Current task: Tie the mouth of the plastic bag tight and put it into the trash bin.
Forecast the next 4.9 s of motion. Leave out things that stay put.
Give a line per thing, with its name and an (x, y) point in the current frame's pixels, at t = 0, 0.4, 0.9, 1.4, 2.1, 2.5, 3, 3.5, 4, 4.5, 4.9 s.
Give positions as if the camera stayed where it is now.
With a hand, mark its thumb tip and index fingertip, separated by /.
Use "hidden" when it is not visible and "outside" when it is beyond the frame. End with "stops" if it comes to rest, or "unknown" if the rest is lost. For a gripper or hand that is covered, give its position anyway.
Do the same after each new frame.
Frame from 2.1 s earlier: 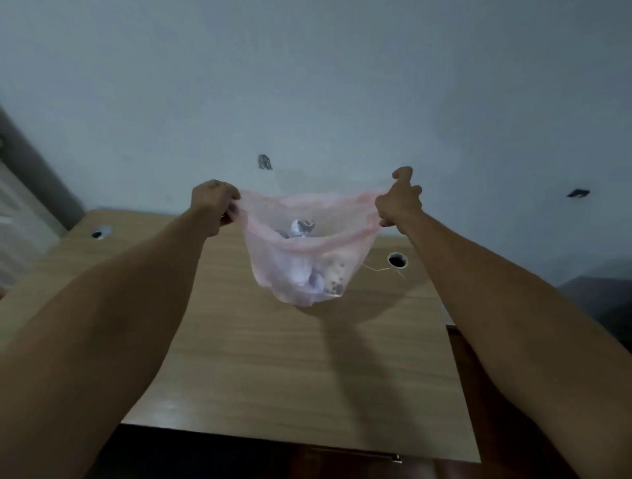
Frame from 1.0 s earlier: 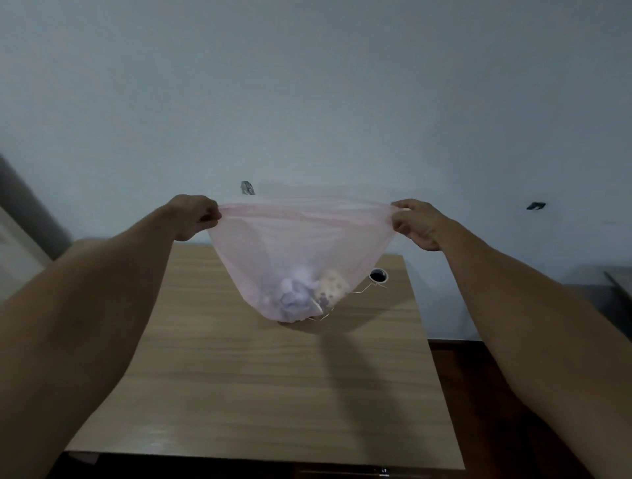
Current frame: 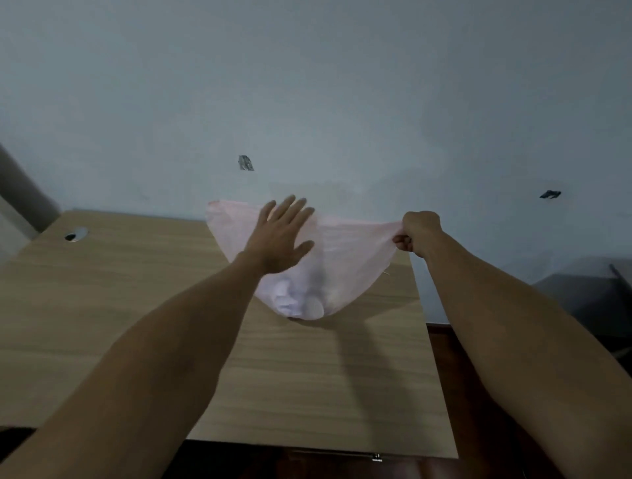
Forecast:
pink plastic bag with trash: (311, 263) (313, 264) (309, 270) (315, 276) (319, 285) (318, 286) (324, 287) (337, 283) (326, 285) (313, 289) (325, 289)
left hand: (309, 238)/(307, 210) (305, 218)/(298, 232) (295, 240)/(293, 241) (308, 242)/(304, 233) (311, 264)/(309, 250) (304, 260)/(299, 269) (314, 278)/(313, 279) (339, 272)/(315, 285) (328, 280)/(316, 282) (290, 282)/(244, 264) (320, 261)/(322, 269)
right hand: (410, 228)/(404, 229) (343, 212)/(341, 201) (325, 228)/(331, 242) (328, 237)/(338, 248) (327, 251)/(332, 264) (331, 269)/(334, 265) (334, 260)/(345, 270) (373, 269)/(383, 261) (325, 265)/(334, 250) (314, 281)/(335, 252) (326, 279)/(338, 256)

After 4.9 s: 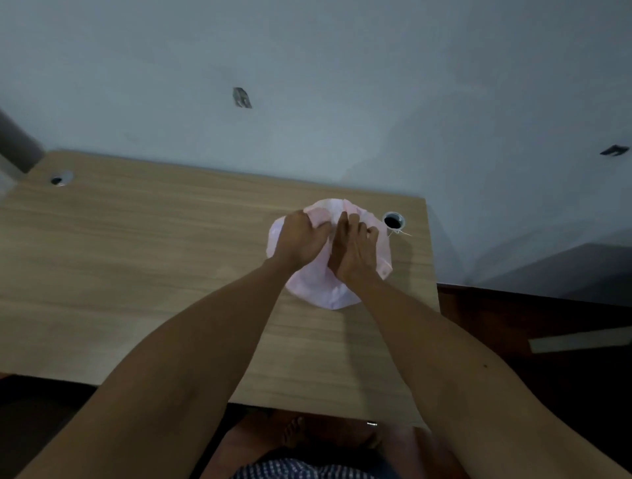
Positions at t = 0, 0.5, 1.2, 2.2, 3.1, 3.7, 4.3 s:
pink plastic bag with trash: (328, 255) (336, 245) (342, 246) (336, 271) (333, 262) (319, 269) (312, 249)
left hand: (322, 224)/(325, 233) (316, 201)/(319, 193) (333, 156)/(325, 178) (319, 190)/(324, 201) (333, 188)/(330, 210) (316, 205)/(318, 219) (290, 195)/(286, 213)
right hand: (329, 243)/(346, 217) (370, 204)/(361, 178) (361, 169)/(360, 183) (323, 221)/(325, 187) (352, 181)/(366, 187) (345, 182)/(350, 224) (334, 217)/(338, 230)

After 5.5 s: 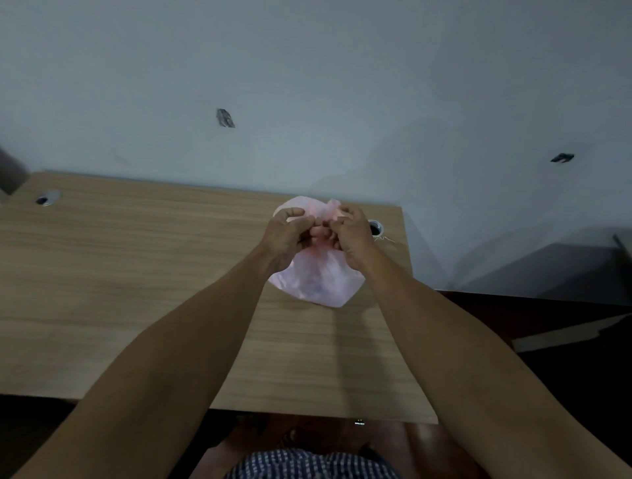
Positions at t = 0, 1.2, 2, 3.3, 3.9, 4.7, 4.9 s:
pink plastic bag with trash: (317, 257) (321, 270) (301, 266) (281, 264) (266, 267) outside outside
left hand: (314, 222)/(312, 218) (317, 238)/(305, 234) (303, 222)/(294, 224) (260, 237)/(213, 233) (239, 250)/(206, 241) outside outside
right hand: (332, 228)/(334, 214) (326, 223)/(326, 228) (333, 220)/(327, 235) (306, 240)/(338, 229) (299, 250)/(314, 232) outside/(22, 236) outside

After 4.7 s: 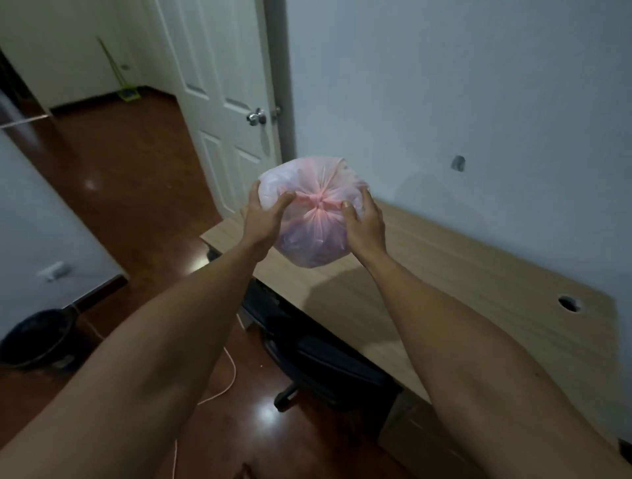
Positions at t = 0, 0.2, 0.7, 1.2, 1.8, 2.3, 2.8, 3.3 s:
pink plastic bag with trash: (314, 211) (232, 190) (17, 201) outside outside outside (20, 330) (11, 329)
left hand: (293, 190)/(263, 180) (201, 169)/(178, 161) outside outside outside outside outside/(1, 354) outside
right hand: (347, 204)/(361, 190) (265, 182)/(283, 168) (50, 181)/(68, 167) outside outside outside/(5, 290) (25, 320)/(37, 307) (20, 325)/(25, 318)

